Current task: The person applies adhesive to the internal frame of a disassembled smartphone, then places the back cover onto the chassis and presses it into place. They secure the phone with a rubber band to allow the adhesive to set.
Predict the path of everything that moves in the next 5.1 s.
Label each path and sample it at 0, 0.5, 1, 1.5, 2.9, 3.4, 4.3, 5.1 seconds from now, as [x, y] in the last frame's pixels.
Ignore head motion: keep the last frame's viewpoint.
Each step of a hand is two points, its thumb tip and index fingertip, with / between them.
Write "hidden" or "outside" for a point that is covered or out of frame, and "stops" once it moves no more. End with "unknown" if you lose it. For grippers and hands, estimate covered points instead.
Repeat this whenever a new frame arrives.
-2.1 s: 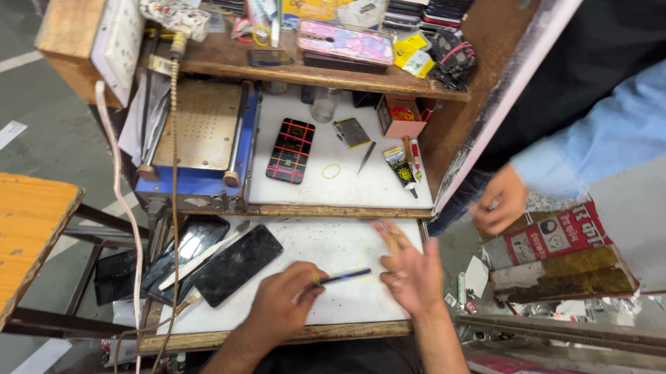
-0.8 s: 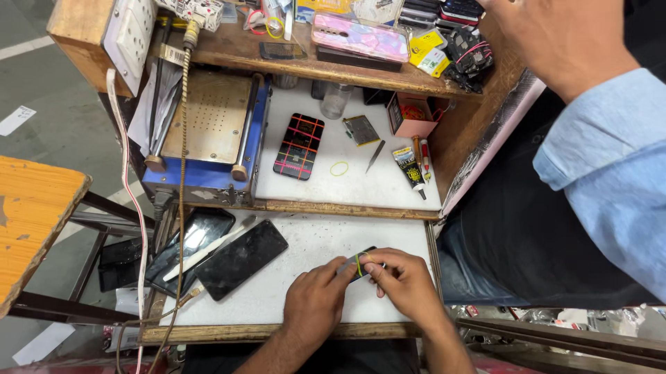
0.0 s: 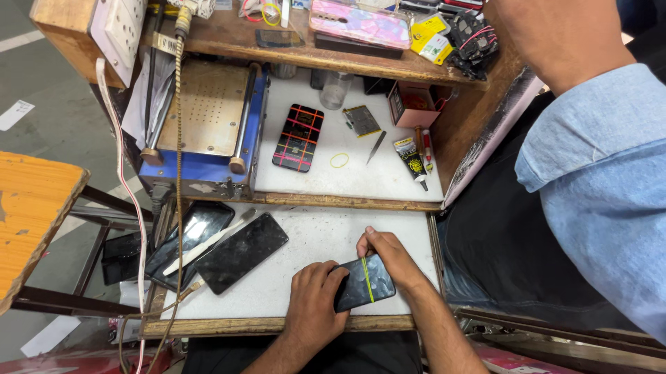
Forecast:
blue smartphone: [360, 284] [358, 279] [338, 257] [338, 253] [306, 248] [286, 256] [282, 262] [319, 262]
yellow rubber band: [367, 279] [368, 273] [352, 245] [356, 240] [310, 238] [282, 231] [284, 232] [328, 253]
yellow rubber band: [339, 160] [339, 160] [339, 160] [339, 160] [338, 159] [323, 236] [327, 264] [313, 286]
left hand: [347, 303]/[344, 270] [346, 295]/[338, 265] [344, 275]/[327, 247] [343, 274]/[328, 246] [319, 269]/[310, 229] [284, 268]/[309, 236] [288, 277]/[313, 253] [321, 291]/[330, 257]
right hand: [370, 230]/[362, 258] [379, 225]/[366, 240] [360, 266]/[359, 227] [365, 259]/[361, 234] [337, 164]/[342, 160] [328, 226]/[323, 232] [408, 249]/[407, 260] [357, 315]/[367, 318]

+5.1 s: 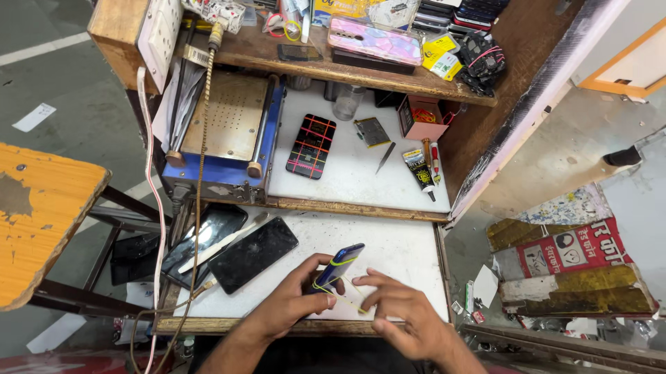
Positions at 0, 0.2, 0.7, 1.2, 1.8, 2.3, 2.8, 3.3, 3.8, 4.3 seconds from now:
blue smartphone: [333, 270] [325, 276] [355, 302] [324, 265] [324, 272] [322, 284] [339, 317] [341, 326] [323, 279] [322, 283]
yellow rubber band: [341, 261] [337, 250] [376, 300] [335, 238] [334, 240] [336, 250] [371, 299] [376, 312] [338, 244] [336, 247]
yellow rubber band: [333, 291] [328, 278] [351, 305] [325, 260] [325, 262] [326, 273] [348, 312] [349, 320] [327, 264] [328, 267]
left hand: [335, 298]/[343, 266] [327, 291]/[341, 262] [345, 321]/[352, 284] [326, 274]/[341, 250] [318, 268]/[349, 277] [317, 273]/[348, 283] [339, 316]/[354, 334] [342, 324]/[351, 349] [320, 271]/[354, 284] [316, 268]/[350, 282]
right hand: [371, 322]/[380, 326] [373, 295]/[378, 292] [441, 266]/[375, 241] [365, 262]/[358, 255] [366, 253]/[361, 246] [363, 255]/[353, 247] [346, 257]/[337, 281] [333, 283]/[342, 300] [354, 267]/[352, 227] [350, 277]/[347, 248]

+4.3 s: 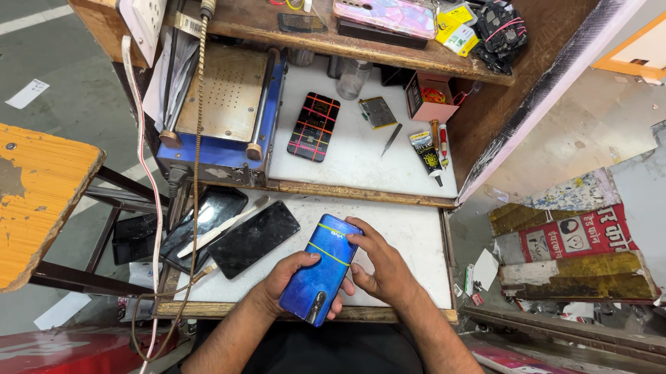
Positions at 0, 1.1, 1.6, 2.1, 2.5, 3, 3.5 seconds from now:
blue smartphone: [322, 270] [314, 241] [318, 245] [321, 256] [336, 284] [312, 244] [325, 248]
yellow rubber band: [336, 233] [321, 273] [323, 279] [321, 290] [318, 285] [313, 276] [316, 282]
yellow rubber band: [328, 255] [316, 252] [319, 258] [321, 270] [317, 304] [317, 261] [325, 265]
pink-red rubber band: hidden hidden hidden [348, 224] [355, 253] [363, 229] [351, 232]
left hand: [315, 254]/[350, 268] [311, 237]/[311, 214] [315, 239]/[314, 215] [317, 235]/[325, 225] [336, 282]/[353, 265] [314, 237]/[311, 221] [336, 238]/[330, 223]
right hand: [351, 264]/[348, 234] [429, 140]/[429, 133] [452, 97]/[452, 95] [347, 219]/[344, 219] [358, 249]/[357, 257] [467, 219]/[444, 217] [408, 247]/[396, 221]

